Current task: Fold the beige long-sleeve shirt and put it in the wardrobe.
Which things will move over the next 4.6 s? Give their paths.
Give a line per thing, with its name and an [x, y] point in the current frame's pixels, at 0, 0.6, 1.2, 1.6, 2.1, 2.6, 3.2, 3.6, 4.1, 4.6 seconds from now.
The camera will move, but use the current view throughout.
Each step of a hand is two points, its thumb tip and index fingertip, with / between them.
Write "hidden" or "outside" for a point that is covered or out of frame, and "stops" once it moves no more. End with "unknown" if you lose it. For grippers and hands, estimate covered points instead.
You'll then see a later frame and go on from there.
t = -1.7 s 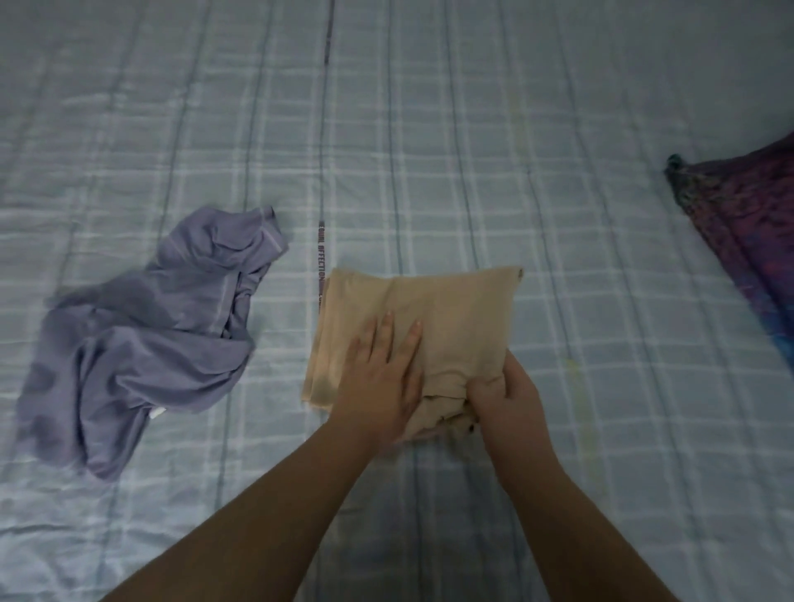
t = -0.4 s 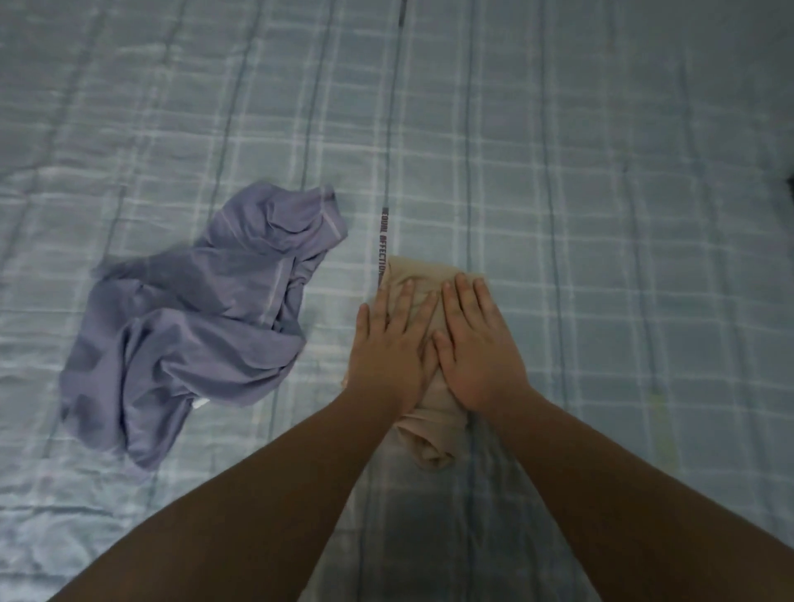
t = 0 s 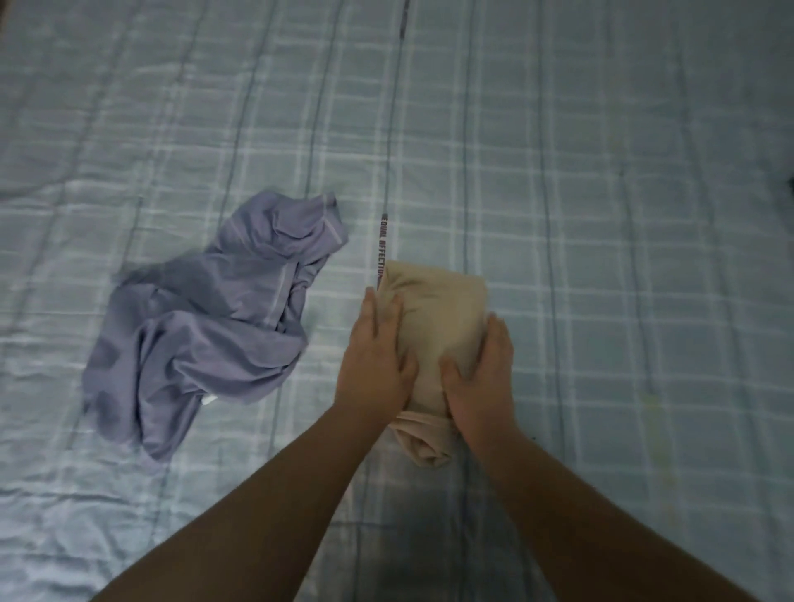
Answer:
beige long-sleeve shirt: [431, 354] [387, 416] [384, 427] [195, 562] hidden hidden hidden hidden hidden hidden
left hand: [412, 349]/[397, 296] [342, 441]/[284, 439] [342, 457]/[344, 467] outside/[105, 599] unknown
right hand: [443, 357]/[486, 320] [387, 483]/[393, 479] [421, 378]/[441, 376] [274, 536]/[259, 496] unknown

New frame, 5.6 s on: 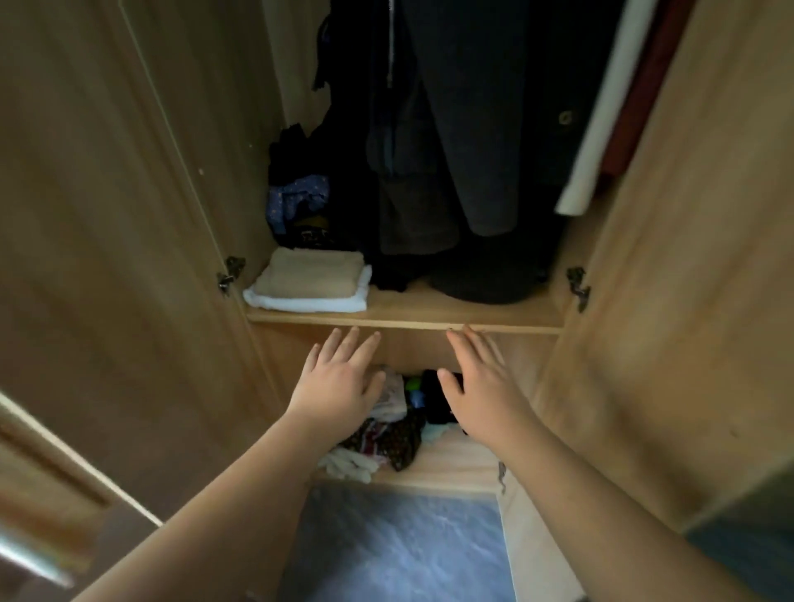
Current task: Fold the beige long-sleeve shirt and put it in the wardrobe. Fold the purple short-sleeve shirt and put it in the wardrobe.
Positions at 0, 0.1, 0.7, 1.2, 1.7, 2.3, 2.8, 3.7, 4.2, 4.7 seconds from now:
left hand: [381, 370]/[375, 329] [411, 400]/[407, 352] outside unknown
right hand: [442, 365]/[451, 327] [485, 404]/[495, 359] outside unknown

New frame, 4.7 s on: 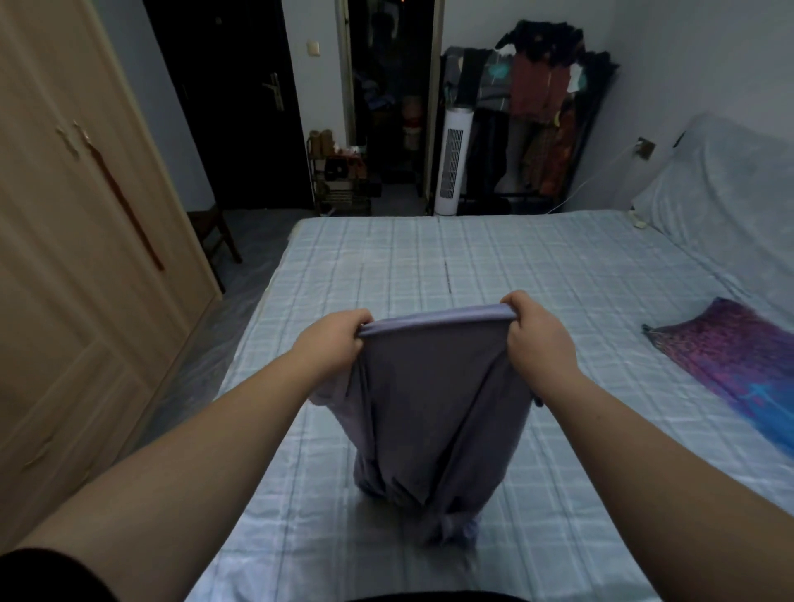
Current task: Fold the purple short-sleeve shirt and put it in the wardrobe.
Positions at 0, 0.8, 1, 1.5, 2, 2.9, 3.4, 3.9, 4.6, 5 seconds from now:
purple short-sleeve polo shirt: [432, 416] [447, 385] [447, 403] [455, 426] [433, 411] [437, 393] [432, 251] [438, 291] [441, 450] [444, 467]
left hand: [359, 339]/[371, 335] [357, 288]/[369, 283] [373, 323]/[377, 326] [493, 324]/[486, 283] [462, 280]/[465, 282] [374, 286]/[379, 274] [351, 150]/[357, 138] [337, 291]/[346, 278] [338, 560]/[337, 558] [334, 599]/[333, 593]
right hand: [521, 323]/[501, 307] [569, 283]/[559, 277] [539, 307]/[531, 309] [477, 315]/[478, 303] [468, 333]/[480, 323] [522, 340]/[525, 348] [547, 149]/[545, 154] [549, 284]/[562, 286] [574, 593]/[559, 581] outside

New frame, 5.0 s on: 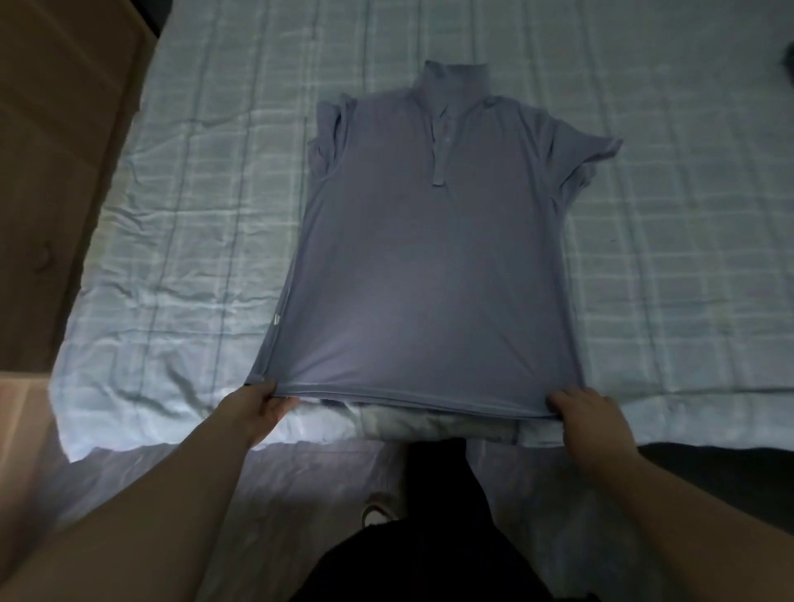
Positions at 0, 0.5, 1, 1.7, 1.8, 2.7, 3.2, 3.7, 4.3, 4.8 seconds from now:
purple short-sleeve polo shirt: [432, 254] [436, 266] [436, 266] [436, 266] [439, 249] [439, 231] [435, 214] stops
left hand: [276, 383]/[279, 376] [252, 363]/[263, 360] [347, 167]/[354, 165] [436, 79]/[421, 67] [442, 67]/[417, 64] [391, 127]/[419, 103] [421, 127]/[418, 111] [525, 154]/[533, 135] [569, 178]/[567, 158] [581, 193]/[580, 168]
right hand: [576, 423]/[554, 413] [581, 405]/[559, 382] [555, 188]/[540, 176] [472, 92]/[484, 91] [466, 75]/[491, 79] [509, 131]/[491, 125] [477, 135]/[483, 116] [606, 183]/[618, 169] [600, 175]/[596, 181] [619, 184]/[630, 189]

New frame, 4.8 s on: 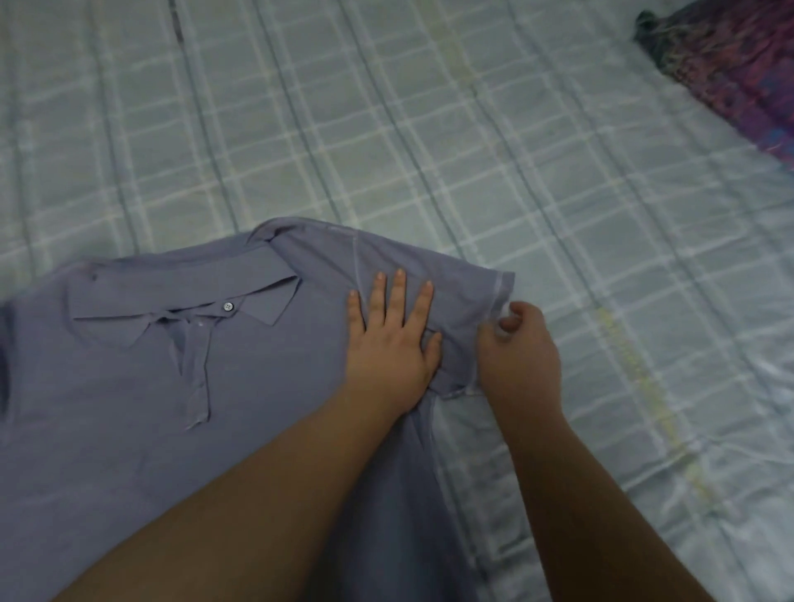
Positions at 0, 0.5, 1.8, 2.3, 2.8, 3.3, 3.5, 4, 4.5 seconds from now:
purple short-sleeve polo shirt: [211, 478] [213, 468] [213, 497] [146, 537] [134, 481] [64, 495] [88, 482] [75, 486] [165, 485]
left hand: [434, 332]/[422, 286] [407, 308]/[402, 265] [279, 315]/[259, 321] [15, 396]/[9, 376] outside outside outside outside [25, 460]/[11, 391]
right hand: [483, 320]/[503, 311] [456, 285]/[468, 280] [317, 440]/[327, 380] [121, 465]/[127, 396] outside outside outside outside [44, 479]/[67, 404]

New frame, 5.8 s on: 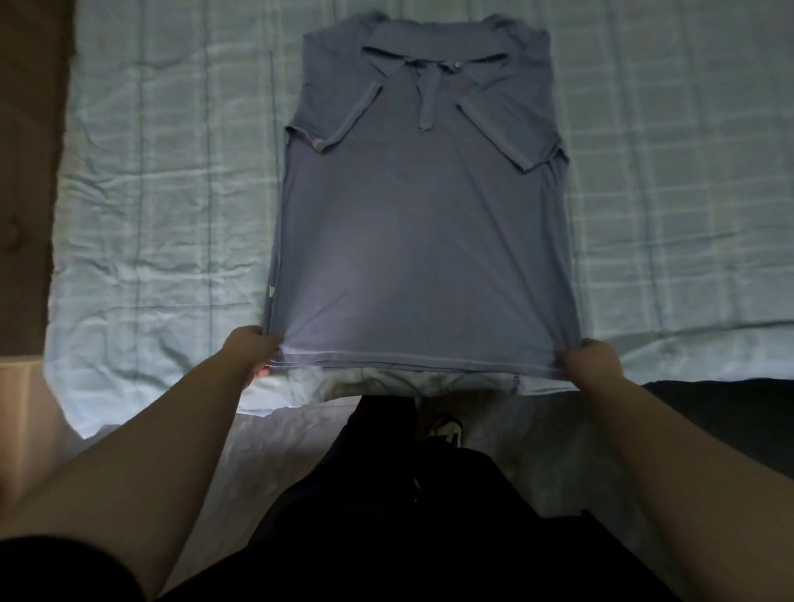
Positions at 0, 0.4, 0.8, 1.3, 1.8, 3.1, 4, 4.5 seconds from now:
purple short-sleeve polo shirt: [424, 211] [439, 235] [441, 305] [400, 137] [417, 97] [411, 116] stops
left hand: [281, 338]/[277, 342] [231, 345]/[237, 346] [196, 416]/[208, 415] [182, 174]/[195, 172] [267, 42]/[277, 46] [400, 192]/[400, 168] [381, 205]/[382, 183] [399, 234]/[398, 231]
right hand: [557, 357]/[566, 358] [653, 364]/[644, 369] [702, 416]/[693, 409] [680, 168]/[665, 167] [594, 46]/[590, 69] [410, 182]/[412, 155] [451, 181]/[456, 154] [444, 96]/[441, 63]

